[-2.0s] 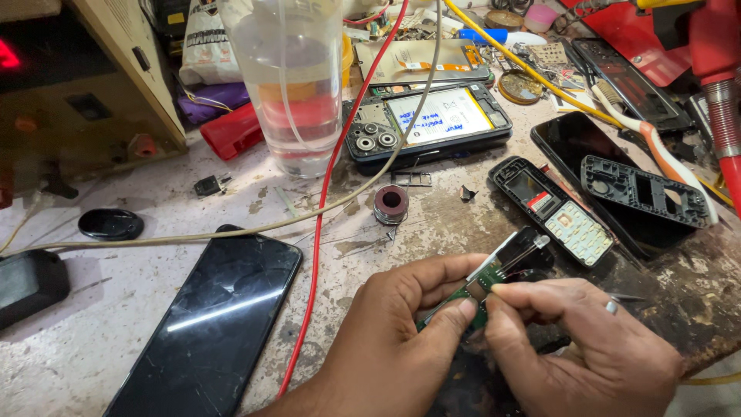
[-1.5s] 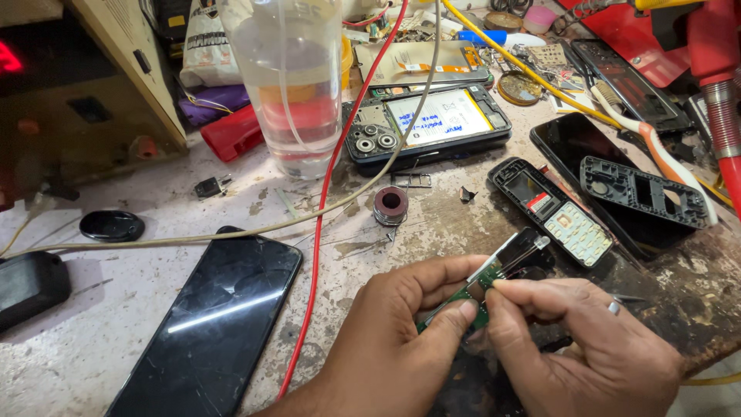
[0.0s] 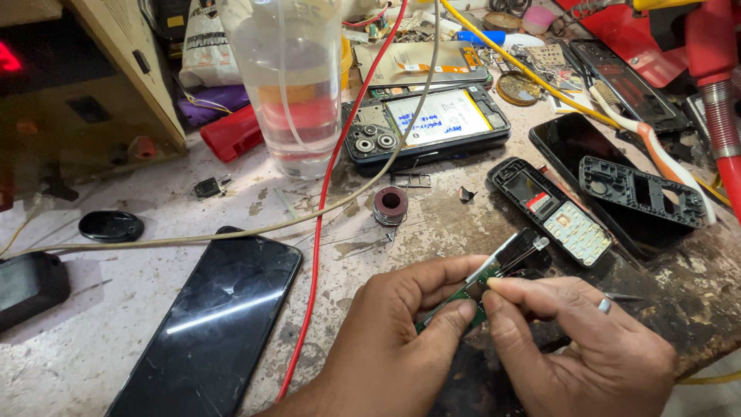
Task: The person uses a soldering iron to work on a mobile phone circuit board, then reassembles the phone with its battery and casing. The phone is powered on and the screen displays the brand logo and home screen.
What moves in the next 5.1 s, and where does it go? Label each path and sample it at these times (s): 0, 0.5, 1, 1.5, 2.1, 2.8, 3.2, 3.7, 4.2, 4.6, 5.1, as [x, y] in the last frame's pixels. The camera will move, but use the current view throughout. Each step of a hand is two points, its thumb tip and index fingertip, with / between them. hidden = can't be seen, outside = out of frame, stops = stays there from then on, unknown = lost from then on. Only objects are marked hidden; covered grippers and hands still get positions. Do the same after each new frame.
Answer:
green phone circuit board: [483, 281] [483, 280] [481, 281] [481, 282] [481, 285] [464, 294] [483, 282] [482, 315] [488, 284] [485, 304] [487, 290]
left hand: [471, 314]/[490, 269] [469, 312]/[490, 270] [469, 313]/[491, 271] [466, 312]/[484, 268] [459, 277]/[492, 263] [453, 285]/[443, 210] [462, 293]/[447, 221] [483, 376]/[485, 286] [493, 325]/[463, 253] [475, 327]/[465, 256] [458, 325]/[464, 251]
right hand: [497, 294]/[506, 277] [502, 293]/[510, 277] [501, 294]/[506, 281] [501, 297]/[509, 281] [515, 291]/[523, 275] [528, 294]/[530, 281] [536, 283]/[533, 268] [528, 285]/[522, 265] [546, 340]/[591, 317] [483, 343]/[500, 357] [493, 322]/[520, 331]

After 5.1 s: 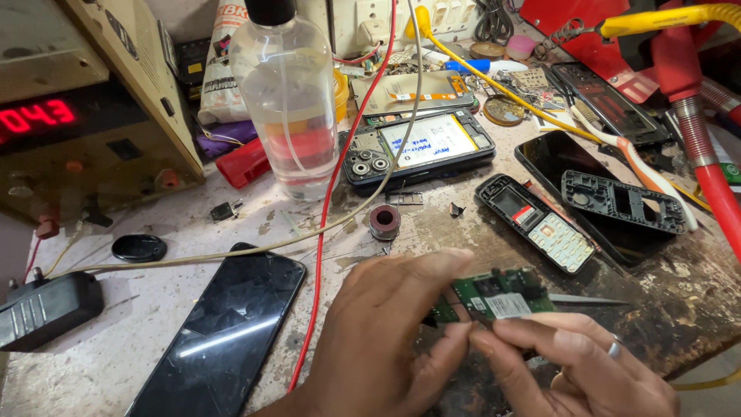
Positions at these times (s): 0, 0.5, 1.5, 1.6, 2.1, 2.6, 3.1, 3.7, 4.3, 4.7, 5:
green phone circuit board: [480, 298] [470, 297] [466, 299] [466, 299] [466, 298] [465, 300] [465, 299] [464, 300] [464, 299] [464, 300] [470, 287]
small metal blade: hidden [479, 308] [474, 316] [473, 312] [471, 314] [469, 314] [470, 315] [469, 316] [469, 314] [469, 317] [514, 331]
right hand: [491, 330]/[517, 338] [491, 328]/[503, 300] [487, 331]/[495, 303] [488, 330]/[496, 300] [485, 334]/[491, 305] [482, 333]/[491, 304] [483, 334]/[491, 306] [481, 337]/[491, 307] [486, 334]/[493, 307] [488, 334]/[495, 307] [520, 344]/[546, 326]

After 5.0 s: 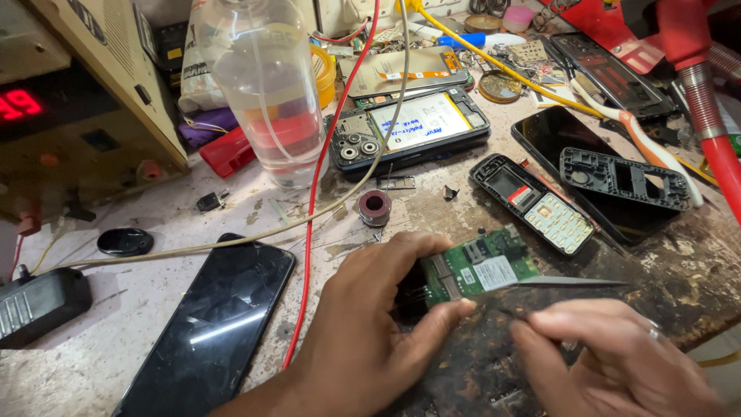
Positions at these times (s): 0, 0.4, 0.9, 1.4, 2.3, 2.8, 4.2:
green phone circuit board: [467, 271] [466, 294] [517, 324] [495, 341] [505, 331] [508, 324] [489, 313]
small metal blade: [513, 314] [519, 297] [526, 279] [565, 358] [591, 348] [594, 336] [480, 273]
left hand: [459, 317]/[439, 249] [469, 327]/[444, 237] [465, 344]/[503, 272] [453, 326]/[478, 284] [467, 321]/[461, 293] [474, 325]/[460, 289] [447, 332]/[460, 315]
right hand: [519, 328]/[544, 309] [505, 348]/[545, 320] [554, 299]/[559, 273] [571, 351]/[580, 330] [611, 343]/[602, 332] [640, 334]/[610, 312] [525, 273]/[526, 246]

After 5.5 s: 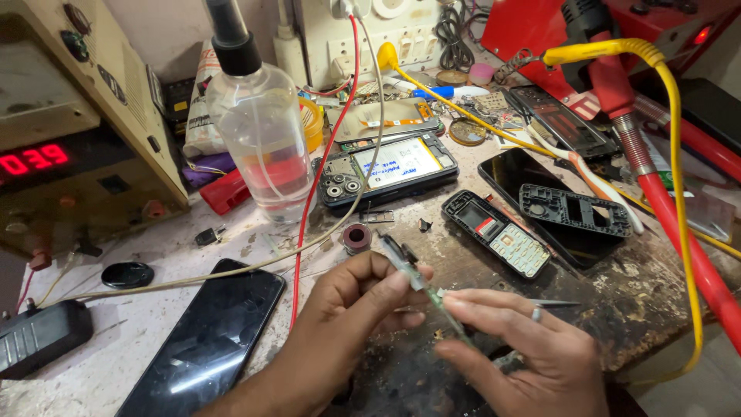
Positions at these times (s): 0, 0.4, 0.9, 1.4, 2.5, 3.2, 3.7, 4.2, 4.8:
green phone circuit board: [421, 285] [396, 268] [382, 256] [322, 217] [346, 236] [298, 201] [355, 241] [364, 247] [335, 223]
phone front casing with keypad: [497, 234] [497, 234] [493, 234] [451, 309] [457, 278] [461, 277] [475, 280] stops
red phone battery: hidden hidden hidden [497, 236] [497, 236] [497, 236] [497, 236] [495, 237] [568, 183]
left hand: [399, 278]/[408, 284] [395, 270]/[386, 272] [376, 257]/[380, 249] [305, 210]/[314, 202] [332, 236]/[342, 226] [287, 201]/[289, 183] [347, 243]/[347, 239] [356, 252]/[362, 239] [323, 226]/[327, 215]
right hand: [447, 352]/[455, 307] [495, 272]/[518, 235] [489, 267]/[505, 244] [451, 346]/[475, 316] [513, 221]/[510, 208] [455, 309]/[483, 267] [462, 307]/[483, 266] [504, 270]/[465, 209] [573, 179]/[566, 162]

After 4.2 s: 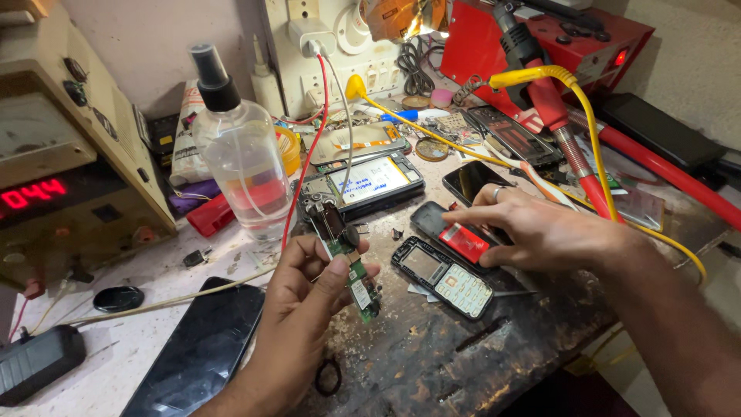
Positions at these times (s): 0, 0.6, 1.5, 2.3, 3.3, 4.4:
green phone circuit board: [344, 259] [315, 238] [304, 239] [345, 263] [387, 288] [339, 252]
red phone battery: [465, 242] [525, 189] [466, 246] stops
black phone inner frame: [527, 210] [527, 210] [528, 211] [520, 186] [530, 193] [530, 193]
small yellow SIM card: hidden hidden hidden [496, 201] [488, 257] [403, 321]
left hand: [337, 264]/[342, 252] [304, 241]/[308, 231] [289, 237]/[292, 225] [333, 258]/[345, 250] [379, 299]/[385, 246] [341, 258]/[330, 228]
right hand: [477, 272]/[438, 219] [530, 185]/[523, 170] [534, 245]/[525, 197] [515, 204]/[531, 191] [495, 242]/[480, 232] [417, 331]/[415, 316]

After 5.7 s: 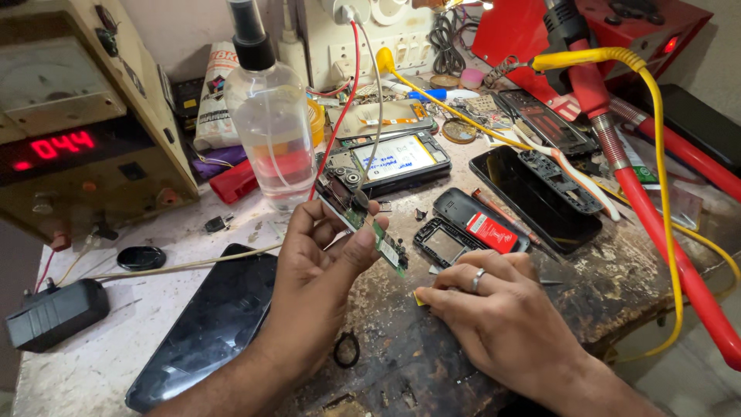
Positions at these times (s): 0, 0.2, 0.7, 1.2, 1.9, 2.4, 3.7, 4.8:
green phone circuit board: [362, 224] [362, 224] [364, 228] [375, 234] [402, 266] [400, 270] [418, 283] [412, 282]
small yellow SIM card: [419, 299] [420, 298] [423, 296] [456, 267] [425, 285] [419, 287] [426, 322] [429, 317]
left hand: [367, 232]/[355, 205] [367, 234]/[355, 207] [369, 235]/[358, 207] [371, 240]/[367, 206] [401, 281]/[397, 222] [402, 290]/[394, 229] [416, 324]/[418, 253] [423, 327]/[406, 227]
right hand: [442, 311]/[423, 293] [446, 319]/[426, 296] [433, 306]/[425, 283] [467, 273]/[465, 260] [438, 299]/[448, 284] [434, 308]/[435, 295] [439, 345]/[454, 313] [440, 336]/[445, 316]

